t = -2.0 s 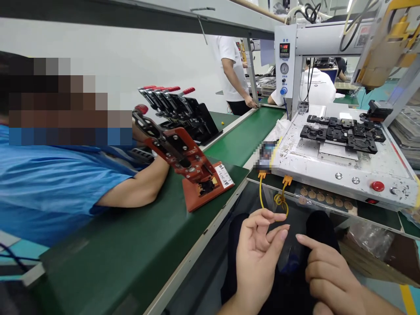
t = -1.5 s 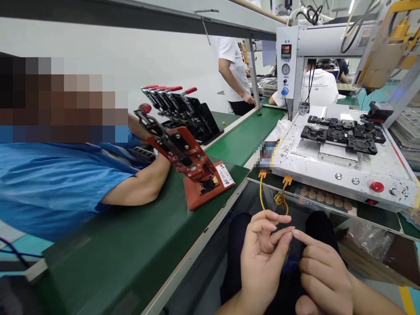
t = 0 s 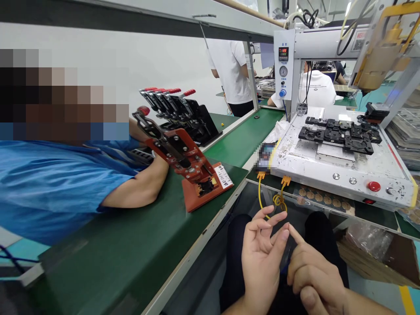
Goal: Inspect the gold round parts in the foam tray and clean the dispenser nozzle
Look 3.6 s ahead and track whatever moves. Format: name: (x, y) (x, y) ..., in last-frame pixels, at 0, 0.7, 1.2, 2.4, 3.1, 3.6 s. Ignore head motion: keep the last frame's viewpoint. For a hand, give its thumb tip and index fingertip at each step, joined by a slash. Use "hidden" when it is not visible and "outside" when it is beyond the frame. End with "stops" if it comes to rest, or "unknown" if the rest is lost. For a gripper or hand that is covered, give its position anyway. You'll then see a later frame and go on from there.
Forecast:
left hand: (284, 230)/(270, 230) (286, 231)/(271, 229) (278, 229)/(266, 220) (296, 234)/(293, 230) (281, 226)/(279, 234) (265, 223)/(265, 219)
right hand: (306, 301)/(296, 300) (276, 301)/(278, 286) outside/(293, 301) (336, 225)/(335, 263) (304, 239)/(303, 259) (296, 239)/(293, 241)

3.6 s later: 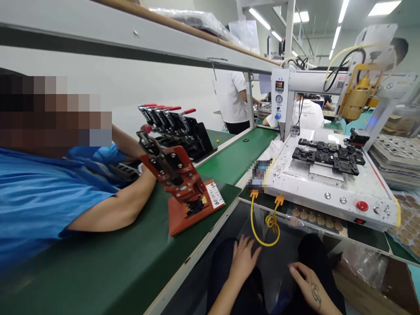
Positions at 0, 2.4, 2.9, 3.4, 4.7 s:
left hand: (257, 249)/(257, 245) outside unknown

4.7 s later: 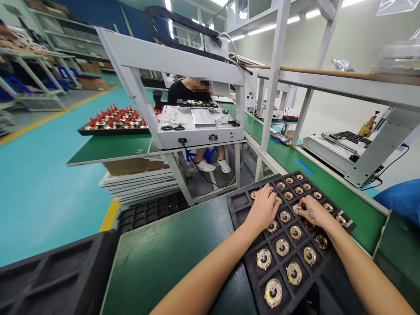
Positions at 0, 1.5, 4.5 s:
gold round part: (297, 209) (317, 217) (322, 223)
left hand: (280, 202)/(279, 201) (334, 236)/(331, 234) (349, 251)/(326, 238)
right hand: (297, 211)/(300, 210) (333, 228)/(329, 231) (334, 249)/(330, 232)

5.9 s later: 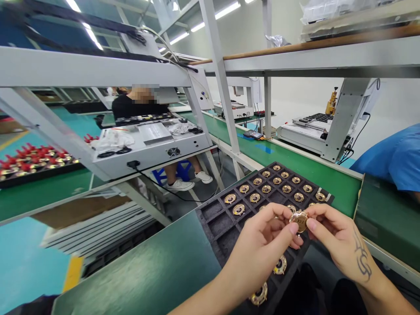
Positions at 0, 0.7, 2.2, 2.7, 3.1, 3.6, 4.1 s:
gold round part: (299, 222) (303, 224) (298, 203) (285, 194) (277, 196) stops
left hand: (305, 224)/(295, 225) (306, 227)/(296, 225) (286, 202)/(281, 198) (237, 187)/(238, 188) (238, 190)/(241, 191) stops
right hand: (306, 221)/(302, 219) (312, 223)/(307, 223) (305, 205)/(304, 208) (286, 193)/(288, 196) (274, 192)/(275, 196) (285, 187)/(285, 193) (293, 211)/(295, 208)

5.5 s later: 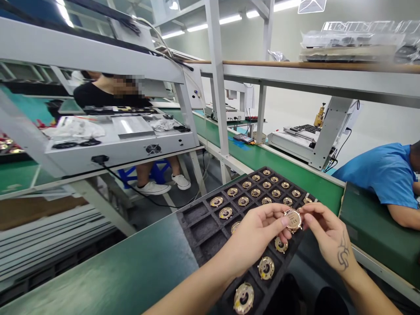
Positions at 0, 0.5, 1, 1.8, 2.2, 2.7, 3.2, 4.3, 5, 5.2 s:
gold round part: (293, 220) (292, 219) (294, 224) (296, 219) (297, 218) (299, 219) (301, 223) (300, 224) (291, 213) (281, 204)
left hand: (298, 218)/(294, 214) (296, 220)/(290, 219) (301, 222)/(291, 225) (299, 219)/(294, 223) (299, 219)/(296, 220) (303, 227)/(298, 224) (302, 226)/(304, 226) (300, 222)/(306, 220) (295, 218)/(295, 210) (283, 205)/(284, 200)
right hand: (307, 215)/(302, 210) (299, 221)/(295, 221) (304, 218)/(296, 216) (301, 218)/(296, 221) (303, 219)/(297, 222) (305, 222)/(299, 227) (303, 230)/(297, 237) (301, 233)/(295, 240) (294, 223)/(288, 225) (291, 211)/(287, 196)

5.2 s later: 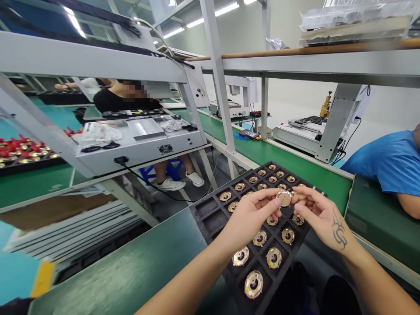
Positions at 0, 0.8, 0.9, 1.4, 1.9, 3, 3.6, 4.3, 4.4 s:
gold round part: (284, 199) (286, 198) (286, 205) (283, 208) (283, 208) hidden hidden hidden hidden
gold round part: (298, 219) (298, 219) (298, 219) (298, 219) (297, 218) (301, 216) (306, 223) (306, 218) (307, 220)
left hand: (286, 200)/(288, 194) (277, 204)/(283, 199) (269, 199)/(273, 197) (265, 201)/(270, 200) (266, 199)/(272, 198) (305, 216)/(298, 215) (307, 215)/(303, 222) (308, 220)/(299, 221) (311, 222)/(300, 223)
right hand: (295, 205)/(291, 190) (286, 194)/(284, 193) (286, 200)/(285, 201) (288, 199)/(283, 199) (300, 223)/(302, 218) (307, 222)/(304, 217) (308, 213)/(302, 217) (311, 215)/(303, 214) (312, 216)/(304, 216)

